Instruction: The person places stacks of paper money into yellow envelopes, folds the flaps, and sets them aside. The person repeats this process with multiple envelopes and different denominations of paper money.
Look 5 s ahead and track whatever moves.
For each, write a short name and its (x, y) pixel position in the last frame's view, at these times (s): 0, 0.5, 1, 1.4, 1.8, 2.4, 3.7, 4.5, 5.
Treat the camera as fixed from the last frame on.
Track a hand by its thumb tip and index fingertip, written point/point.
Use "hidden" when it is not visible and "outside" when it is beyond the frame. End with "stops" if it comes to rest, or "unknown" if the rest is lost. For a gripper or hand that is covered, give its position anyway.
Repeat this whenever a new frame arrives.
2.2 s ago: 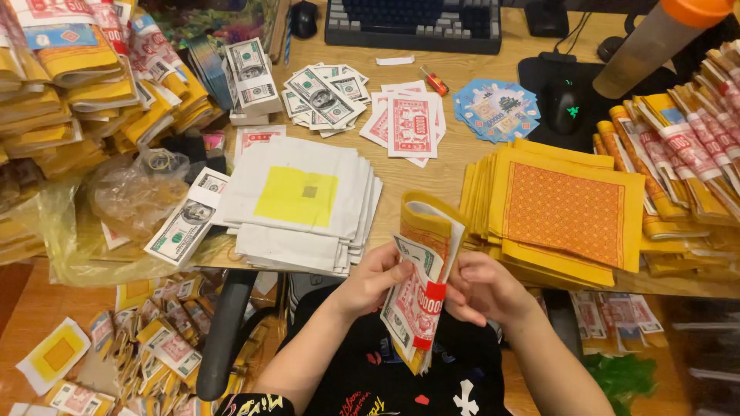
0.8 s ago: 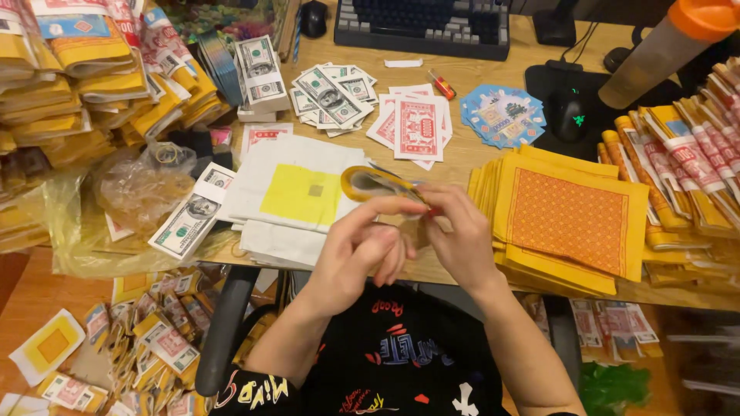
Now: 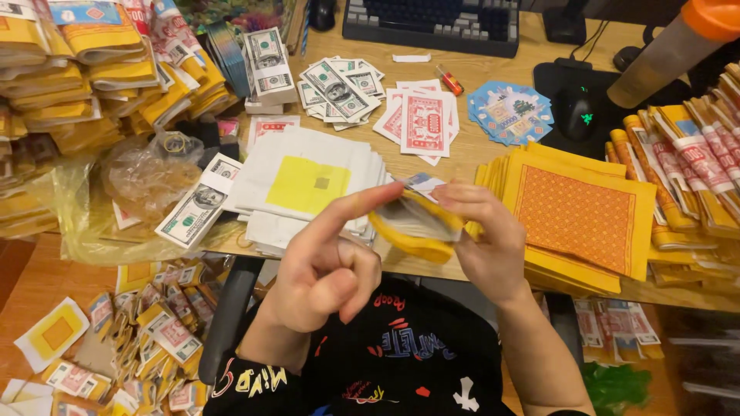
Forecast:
yellow paper bundle with banknotes and red band: (419, 222) (434, 182) (421, 175) (402, 191) (109, 277) (166, 325) stops
yellow paper with orange pattern: (575, 217) (575, 217) (575, 217) (575, 217) (575, 217) (575, 217) (572, 215) (493, 228) (478, 236)
white paper with yellow square: (308, 184) (308, 184) (308, 184) (308, 184) (308, 184) (308, 184) (334, 189) hidden hidden
left hand: (363, 271)/(388, 185) (421, 177)/(426, 160) (405, 158)/(383, 150) (359, 176)/(362, 175) (19, 286)/(26, 273) outside (306, 172)/(312, 160) (437, 204)/(444, 183) (428, 203)/(441, 195)
right hand: (437, 228)/(444, 208) (428, 184)/(443, 173) (443, 173)/(432, 171) (376, 242)/(385, 217) (342, 336)/(315, 297) (484, 281)/(465, 257) (574, 263)/(558, 222) (542, 196)/(559, 172) (533, 202)/(545, 176)

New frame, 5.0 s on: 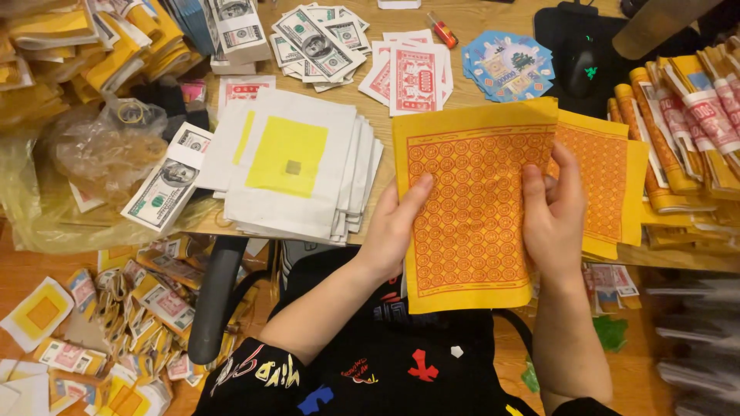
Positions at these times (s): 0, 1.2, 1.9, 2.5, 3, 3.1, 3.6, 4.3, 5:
yellow paper with orange pattern: (476, 208) (515, 251) (477, 219) (544, 204) (549, 217) (556, 216) (592, 203) (595, 195) (525, 137)
hundred-dollar note: (314, 42) (314, 42) (314, 42) (314, 42) (314, 42) (314, 42) (329, 54) (344, 53) (500, 139)
left hand: (425, 177)/(439, 167) (362, 223)/(434, 225) (458, 225)/(472, 206) (336, 152)/(348, 135) (210, 140)/(211, 123) (240, 127)/(244, 116) (323, 43)/(335, 38) (322, 35)/(335, 33) (494, 131)/(480, 129)
right hand: (539, 172)/(553, 144) (597, 261)/(541, 223) (608, 136)/(542, 104) (547, 196)/(555, 159) (579, 183)/(543, 172) (583, 192)/(549, 176) (592, 193)/(605, 161) (602, 189)/(624, 165) (553, 84)/(567, 83)

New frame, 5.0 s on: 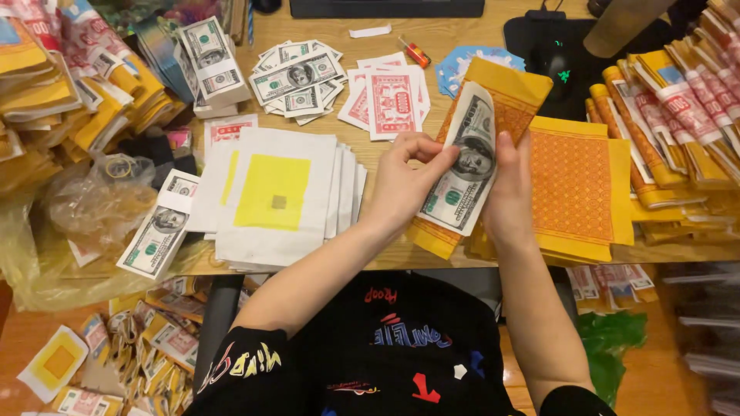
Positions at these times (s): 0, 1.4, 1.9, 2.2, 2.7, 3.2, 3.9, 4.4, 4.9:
yellow paper with orange pattern: (480, 159) (372, 162) (355, 154) (379, 160) (368, 155) (314, 175) (314, 174) (346, 170) (374, 190)
hundred-dollar note: (462, 159) (372, 158) (351, 150) (373, 160) (369, 165) (312, 175) (312, 171) (347, 167) (373, 184)
blue paper banknote: (480, 64) (478, 80) (479, 65) (424, 146) (407, 131) (332, 146) (341, 156) hidden hidden
red and white paper banknote: (393, 104) (393, 104) (393, 104) (393, 104) (393, 104) (396, 103) (420, 85) (440, 104) (430, 195)
left hand: (458, 151)/(446, 150) (365, 148)/(369, 138) (345, 145)/(351, 132) (366, 148)/(372, 130) (364, 154)/(352, 124) (305, 171)/(300, 149) (304, 168)/(302, 151) (336, 161)/(333, 143) (366, 149)/(361, 144)
right hand: (499, 107)/(523, 98) (484, 93)/(473, 60) (490, 46)/(501, 52) (422, 118)/(411, 118) (417, 132)/(387, 132) (392, 79)/(403, 96) (394, 86)/(402, 58) (426, 96)/(422, 101) (409, 186)/(400, 156)

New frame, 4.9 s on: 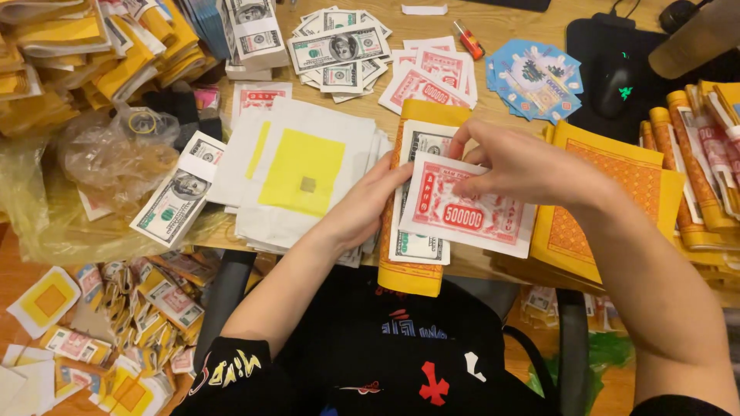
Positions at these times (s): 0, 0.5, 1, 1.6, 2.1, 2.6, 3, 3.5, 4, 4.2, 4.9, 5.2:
yellow paper with orange pattern: (422, 199) (386, 168) (379, 170) (439, 185) (506, 197) (491, 230) (412, 274) (438, 251) (454, 278) (453, 279) (476, 229) (491, 186)
hundred-dollar note: (422, 192) (380, 165) (378, 174) (427, 211) (501, 205) (484, 248) (424, 297) (449, 265) (454, 297) (452, 298) (472, 256) (495, 221)
red and white paper banknote: (468, 206) (426, 152) (400, 161) (434, 217) (505, 210) (492, 247) (429, 291) (450, 264) (457, 293) (457, 294) (474, 250) (498, 222)
left hand: (428, 157)/(412, 144) (374, 152)/(368, 135) (372, 164)/(361, 138) (416, 202)/(405, 173) (230, 253)/(220, 248) (223, 261)/(219, 260) (427, 288)/(436, 269) (447, 259)/(444, 256) (446, 287)/(453, 275) (446, 285)/(450, 276) (469, 252)/(473, 234) (515, 260)/(501, 243)
right hand: (461, 201)/(455, 165) (402, 266)/(403, 192) (396, 265)/(402, 174) (432, 206)/(437, 180) (497, 201)/(505, 192) (477, 243)/(474, 229) (423, 293)/(416, 275) (446, 265)/(450, 244) (463, 285)/(458, 246) (460, 295)/(467, 282) (474, 252)/(489, 219) (500, 226)/(521, 216)

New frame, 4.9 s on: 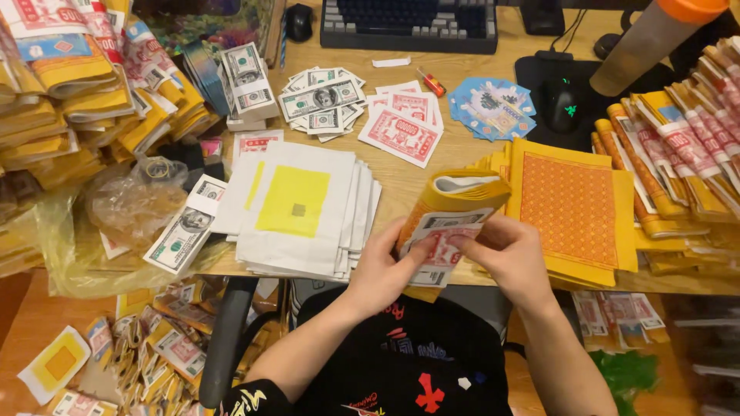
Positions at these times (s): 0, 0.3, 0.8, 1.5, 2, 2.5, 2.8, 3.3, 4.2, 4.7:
yellow paper with orange pattern: (449, 231) (449, 186) (407, 185) (462, 182) (402, 177) (398, 171) (401, 171) outside (135, 355) (135, 355)
hundred-dollar note: (439, 247) (446, 207) hidden hidden (396, 180) (392, 182) (385, 181) outside hidden hidden
red and white paper banknote: (445, 246) (455, 212) hidden hidden (411, 181) (406, 184) (407, 182) outside (135, 355) (135, 355)
white paper with yellow square: (293, 201) (293, 201) (293, 201) (293, 201) (293, 201) (293, 201) (293, 201) (293, 201) (293, 201) (306, 213)
left hand: (433, 240)/(435, 225) (461, 233)/(446, 218) (430, 229)/(454, 182) (329, 184)/(366, 148) (379, 154)/(390, 141) (374, 159)/(378, 147) (357, 168)/(358, 152) outside (293, 190)/(255, 168) (290, 186)/(289, 191)
right hand: (443, 245)/(453, 216) (456, 216)/(469, 203) (438, 205)/(439, 193) (451, 201)/(464, 178) (430, 182)/(429, 174) (413, 202)/(410, 197) (388, 215)/(395, 198) (376, 265)/(364, 261) (614, 216)/(611, 213) (595, 207)/(614, 206)

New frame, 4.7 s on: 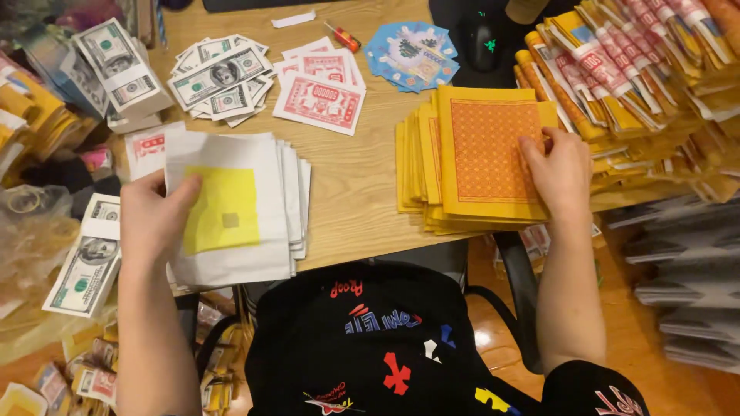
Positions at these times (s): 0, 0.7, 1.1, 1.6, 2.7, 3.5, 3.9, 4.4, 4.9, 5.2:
white paper with yellow square: (223, 209) (344, 181) (353, 187) (365, 196) hidden hidden hidden hidden hidden hidden
yellow paper with orange pattern: (495, 153) (459, 186) (389, 195) (449, 187) (434, 250) (366, 200) (366, 192) (416, 170) (410, 181) (388, 185)
hundred-dollar note: (220, 76) (220, 76) (220, 76) (220, 76) (220, 76) (220, 76) (220, 76) (235, 70) (248, 21) (385, 179)
left hand: (195, 182)/(197, 189) (300, 167)/(315, 145) (329, 176)/(334, 151) (404, 239)/(424, 204) (313, 272)/(345, 299) (364, 201)/(357, 167) (364, 195)/(368, 173) (221, 105)/(222, 63) (232, 58)/(232, 52) (367, 193)/(385, 187)
right hand: (524, 139)/(541, 134) (487, 154)/(491, 136) (425, 163)/(425, 135) (466, 188)/(409, 164) (496, 197)/(473, 214) (356, 175)/(391, 145) (352, 170)/(359, 195) (413, 161)/(416, 142) (418, 165)/(437, 149) (398, 157)/(407, 137)

